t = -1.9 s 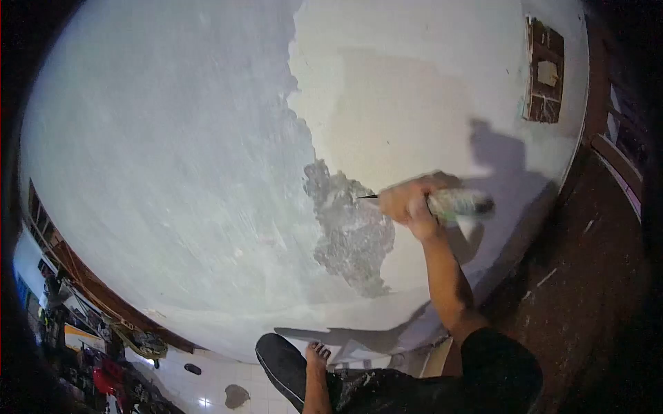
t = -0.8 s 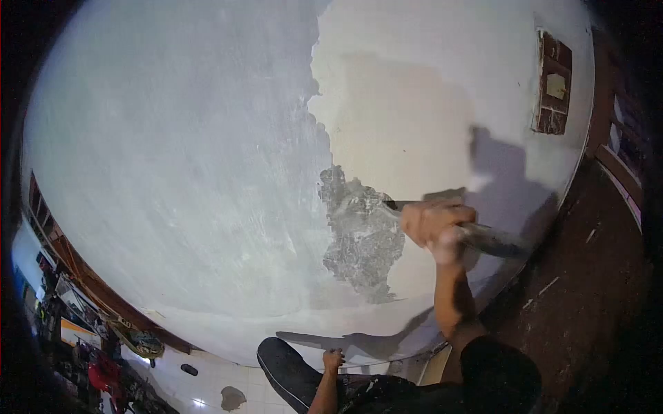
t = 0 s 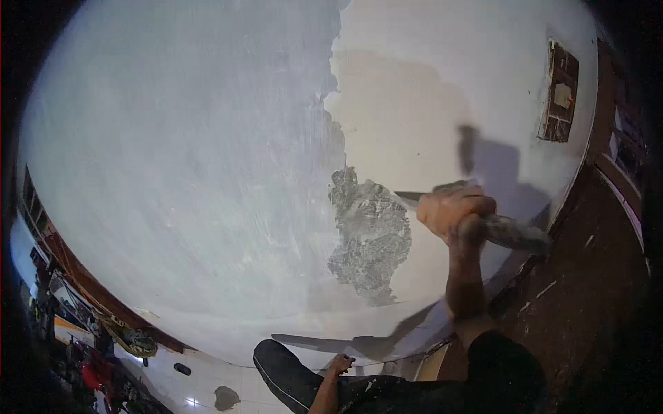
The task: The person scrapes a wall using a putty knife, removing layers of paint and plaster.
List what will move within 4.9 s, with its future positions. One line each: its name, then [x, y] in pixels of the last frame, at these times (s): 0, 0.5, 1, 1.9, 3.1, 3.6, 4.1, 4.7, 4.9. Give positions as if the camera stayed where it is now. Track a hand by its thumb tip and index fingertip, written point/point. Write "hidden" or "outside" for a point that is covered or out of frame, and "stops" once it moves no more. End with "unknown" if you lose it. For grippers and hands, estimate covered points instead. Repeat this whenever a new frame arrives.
putty knife with green and grey handle: [493, 229] [455, 219] [534, 201] [509, 149] [462, 133] [404, 128] [410, 179] [504, 133] [436, 193]
left hand: [355, 359]/[350, 361] [357, 359]/[352, 359] [322, 346]/[328, 347] [298, 348]/[303, 349] [315, 350]/[318, 352] [313, 351]/[318, 353] [307, 358]/[309, 360] stops
right hand: [480, 235]/[461, 236] [414, 213]/[415, 229] [493, 192]/[466, 210] [428, 135]/[404, 176] [385, 135]/[400, 170] [357, 129]/[386, 168] [353, 181]/[376, 201] [399, 131]/[411, 161] [380, 197]/[399, 213]

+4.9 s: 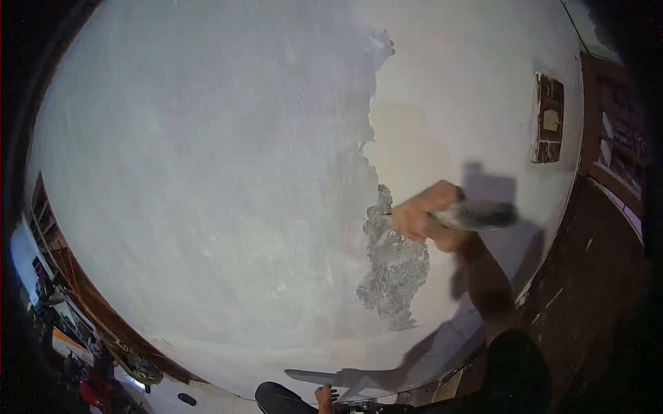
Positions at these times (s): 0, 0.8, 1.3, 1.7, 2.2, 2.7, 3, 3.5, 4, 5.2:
putty knife with green and grey handle: [456, 216] [475, 254] [517, 255] [509, 245] [470, 211] [464, 237] [466, 211] [450, 243] [498, 242] [514, 256]
left hand: [329, 384]/[331, 387] [339, 380]/[340, 383] [341, 379]/[343, 382] [343, 380]/[344, 383] [342, 379]/[345, 381] [343, 380]/[347, 383] [347, 382]/[348, 385] stops
right hand: [419, 221]/[430, 234] [461, 250]/[446, 265] [480, 236]/[460, 253] [457, 222]/[443, 234] [441, 215]/[434, 233] [455, 222]/[443, 245] [449, 217]/[443, 235] [431, 237]/[428, 251] [480, 239]/[458, 252] [475, 248]/[464, 252]

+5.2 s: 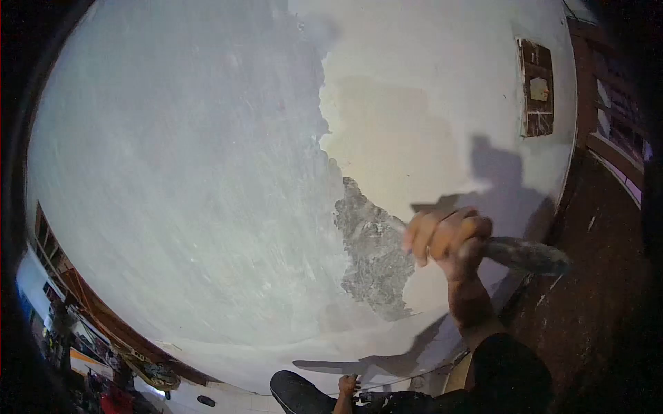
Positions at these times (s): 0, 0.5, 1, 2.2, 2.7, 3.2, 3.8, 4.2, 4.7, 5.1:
putty knife with green and grey handle: [495, 249] [458, 215] [452, 226] [427, 225] [453, 244] [491, 243] [394, 256] [372, 350] [402, 345] [473, 287]
left hand: [356, 373]/[355, 376] [355, 374]/[357, 376] [357, 371]/[357, 374] [358, 372]/[358, 375] [359, 372]/[358, 375] [362, 373]/[361, 376] [361, 374]/[361, 377] [359, 372]/[366, 369] [400, 370]/[400, 365] [379, 378]/[375, 378]
right hand: [444, 243]/[437, 246] [422, 205]/[410, 224] [427, 210]/[416, 234] [401, 214]/[396, 234] [416, 243]/[405, 251] [434, 226]/[415, 235] [356, 268]/[365, 273] [371, 358]/[369, 362] [393, 334]/[398, 343] [510, 298]/[497, 297]

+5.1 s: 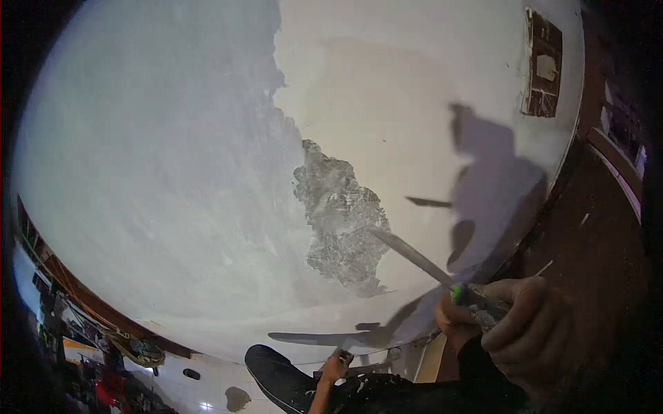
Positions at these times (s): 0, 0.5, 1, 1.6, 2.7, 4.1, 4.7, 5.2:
putty knife with green and grey handle: [458, 293] [429, 256] [442, 251] [464, 253] [457, 221] [471, 253] [422, 280] [417, 280]
left hand: [353, 357]/[349, 356] [344, 360]/[338, 359] [344, 357]/[338, 359] [345, 359]/[338, 358] [345, 357]/[339, 358] [345, 359]/[339, 358] [341, 358]/[336, 359] [339, 359]/[333, 360]
right hand: [505, 317]/[486, 307] [511, 303]/[487, 303] [486, 301]/[466, 300] [429, 257]/[443, 250] [414, 217]/[422, 235] [471, 236]/[467, 239] [386, 278]/[390, 283] [400, 291]/[402, 290]

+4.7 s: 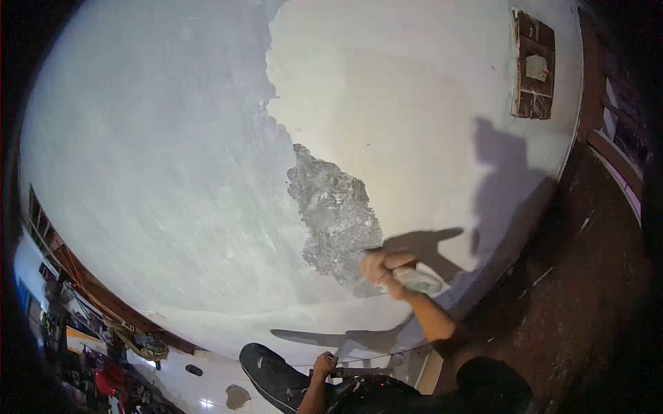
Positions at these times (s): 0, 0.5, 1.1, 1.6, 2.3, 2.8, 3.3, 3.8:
putty knife with green and grey handle: [406, 277] [405, 279] [460, 230] [436, 236] [435, 254] [441, 250] [425, 230] [433, 241]
right hand: [371, 273]/[375, 278] [387, 288]/[390, 287] [483, 233]/[479, 226] [404, 250]/[407, 252] [478, 293]/[466, 292] [475, 280]/[463, 279] [481, 223]/[481, 237] [460, 229]/[467, 240]

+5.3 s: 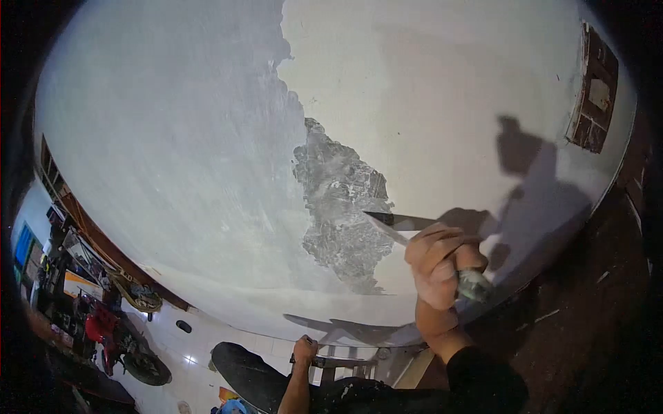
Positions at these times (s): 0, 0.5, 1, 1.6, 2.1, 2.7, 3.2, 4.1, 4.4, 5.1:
putty knife with green and grey handle: [425, 255] [455, 268] [427, 253] [448, 244] [467, 258] [464, 260] [450, 244] [451, 268] [450, 250] [485, 260]
right hand: [478, 248]/[484, 256] [483, 263]/[489, 258] [476, 257]/[487, 255] [499, 251]/[498, 262] [502, 242]/[508, 230] [520, 249]/[521, 252] [499, 242]/[505, 252] [511, 295]/[492, 294] [496, 281]/[476, 275] [506, 279]/[482, 255]

